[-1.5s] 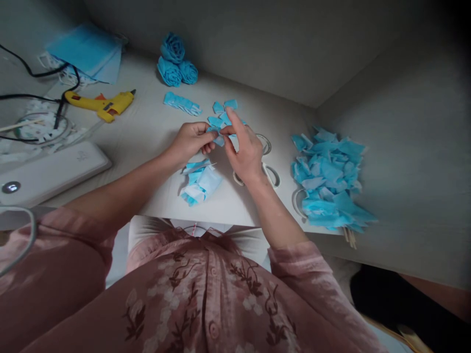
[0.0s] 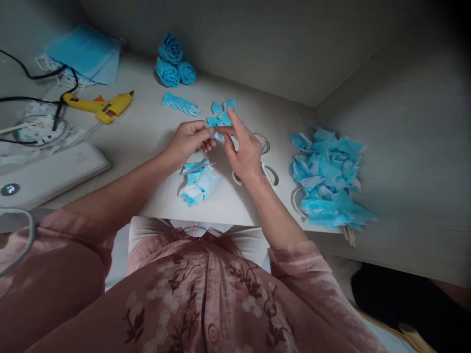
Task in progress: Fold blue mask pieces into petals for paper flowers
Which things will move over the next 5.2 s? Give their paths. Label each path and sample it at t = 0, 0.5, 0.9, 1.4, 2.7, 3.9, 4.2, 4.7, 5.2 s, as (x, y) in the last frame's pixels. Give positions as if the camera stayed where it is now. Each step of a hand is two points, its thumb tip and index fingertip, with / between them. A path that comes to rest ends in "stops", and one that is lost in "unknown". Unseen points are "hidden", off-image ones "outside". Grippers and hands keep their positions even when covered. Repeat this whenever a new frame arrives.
right hand: (228, 135)/(220, 110) (231, 134)/(233, 103) (221, 132)/(234, 107) (219, 134)/(231, 106) (223, 133)/(230, 106) (219, 133)/(227, 108) stops

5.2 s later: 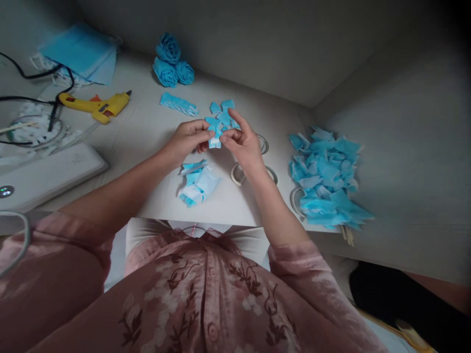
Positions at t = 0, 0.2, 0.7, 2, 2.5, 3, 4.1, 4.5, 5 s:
folded blue mask piece: (215, 139) (215, 141) (215, 141) (216, 139) (211, 128) (211, 129) (213, 127) (213, 128) (209, 125)
left hand: (218, 134)/(209, 138) (218, 136)/(210, 139) (218, 140)/(210, 139) (216, 140)/(212, 141) (213, 131)/(205, 135) (211, 130)/(203, 134) (210, 132)/(207, 134) (210, 133)/(207, 135) (210, 125)/(200, 130)
right hand: (216, 133)/(222, 109) (217, 135)/(223, 110) (216, 136)/(222, 111) (221, 133)/(232, 105) (256, 107)/(243, 116) (233, 153)/(228, 149) (271, 155)/(263, 150) (251, 154)/(252, 142) (251, 148)/(249, 137)

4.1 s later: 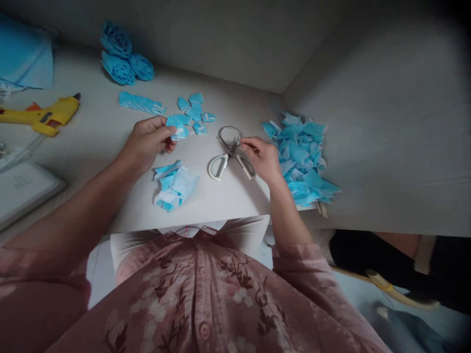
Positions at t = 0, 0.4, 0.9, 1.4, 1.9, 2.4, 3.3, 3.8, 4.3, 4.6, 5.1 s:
folded blue mask piece: (178, 126) (178, 127) (174, 124) (170, 122) (173, 125) (170, 123) (170, 122) (172, 125) stops
white-handled scissors: (230, 158) (230, 158) (230, 158) (230, 158) (230, 158) (230, 158) (230, 158) (230, 158) (229, 165) (232, 176) (227, 186)
small blue folded petal: hidden hidden hidden hidden (193, 133) (194, 147) stops
left hand: (176, 131)/(172, 134) (177, 132)/(173, 135) (175, 124)/(164, 131) (175, 122)/(162, 129) (175, 126)/(167, 130) (175, 121)/(165, 129) (175, 122)/(164, 129) (174, 125)/(164, 131) (171, 125)/(165, 130) (174, 124)/(165, 130) (177, 127)/(167, 132)
right hand: (244, 147)/(236, 142) (226, 148)/(225, 136) (224, 142)/(221, 131) (195, 131)/(194, 134) (198, 128)/(200, 131) (208, 138)/(202, 141) (204, 158)/(204, 153) (217, 166)/(212, 166) (231, 146)/(225, 137) (230, 156)/(222, 140) (232, 145)/(225, 138)

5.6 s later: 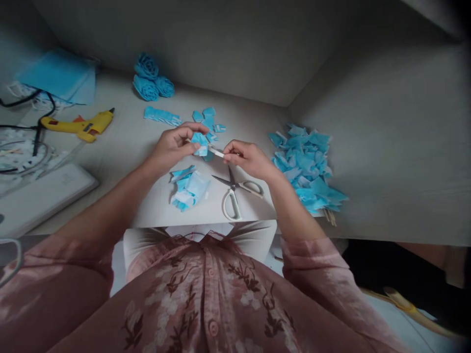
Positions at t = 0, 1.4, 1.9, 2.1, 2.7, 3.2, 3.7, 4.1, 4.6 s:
folded blue mask piece: (199, 144) (204, 146) (206, 147) (206, 147) (199, 134) (199, 135) (193, 131) (202, 146) (192, 131)
white-handled scissors: (236, 190) (234, 159) (232, 155) (231, 157) (254, 154) (258, 154) (256, 174) (242, 186) (242, 186)
thin roll of white tape: (218, 153) (218, 133) (216, 134) (216, 135) (230, 128) (229, 130) (204, 126) (218, 145) (237, 147)
left hand: (201, 147)/(190, 148) (204, 147)/(196, 147) (207, 150)/(200, 151) (207, 150)/(200, 151) (201, 145)/(193, 146) (197, 143)/(191, 145) (193, 134)/(185, 138) (205, 149)/(196, 151) (196, 129)/(185, 136)
right hand: (224, 156)/(223, 158) (222, 167)/(231, 142) (224, 162)/(230, 143) (223, 163)/(228, 146) (240, 155)/(238, 143) (248, 156)/(251, 144) (254, 177)/(257, 161) (245, 162)/(241, 152) (238, 162)/(231, 158)

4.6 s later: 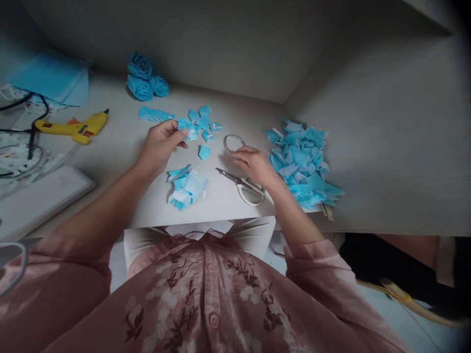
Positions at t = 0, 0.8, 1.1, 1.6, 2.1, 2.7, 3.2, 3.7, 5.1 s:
folded blue mask piece: (188, 129) (190, 133) (192, 134) (197, 137) (194, 137) (193, 139) (192, 138) (192, 134) (198, 132)
left hand: (191, 127)/(180, 135) (195, 130)/(185, 137) (198, 136)/(188, 141) (199, 140)/(191, 143) (198, 138)/(188, 143) (195, 137)/(189, 142) (195, 137)/(188, 141) (193, 134)/(187, 138) (197, 140)/(190, 141)
right hand: (235, 159)/(228, 156) (222, 163)/(222, 169) (225, 156)/(224, 160) (206, 133)/(202, 135) (199, 131)/(190, 133) (196, 131)/(194, 132) (195, 133)/(190, 134) (208, 123)/(207, 103) (203, 133)/(202, 113)

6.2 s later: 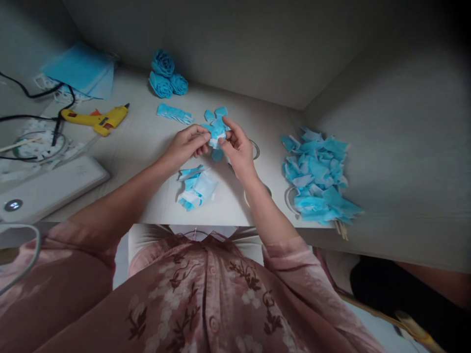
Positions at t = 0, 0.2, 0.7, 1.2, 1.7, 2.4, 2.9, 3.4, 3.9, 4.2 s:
folded blue mask piece: (216, 135) (213, 139) (213, 140) (211, 145) (210, 144) (208, 144) (210, 140) (213, 142) stops
left hand: (214, 138)/(209, 140) (212, 141)/(206, 141) (210, 136)/(208, 137) (212, 144)/(206, 144) (211, 143)/(206, 143) (213, 142)/(207, 140) (207, 134)/(203, 135) (210, 141)/(210, 143) (207, 143)/(208, 144) (206, 143)/(207, 144)

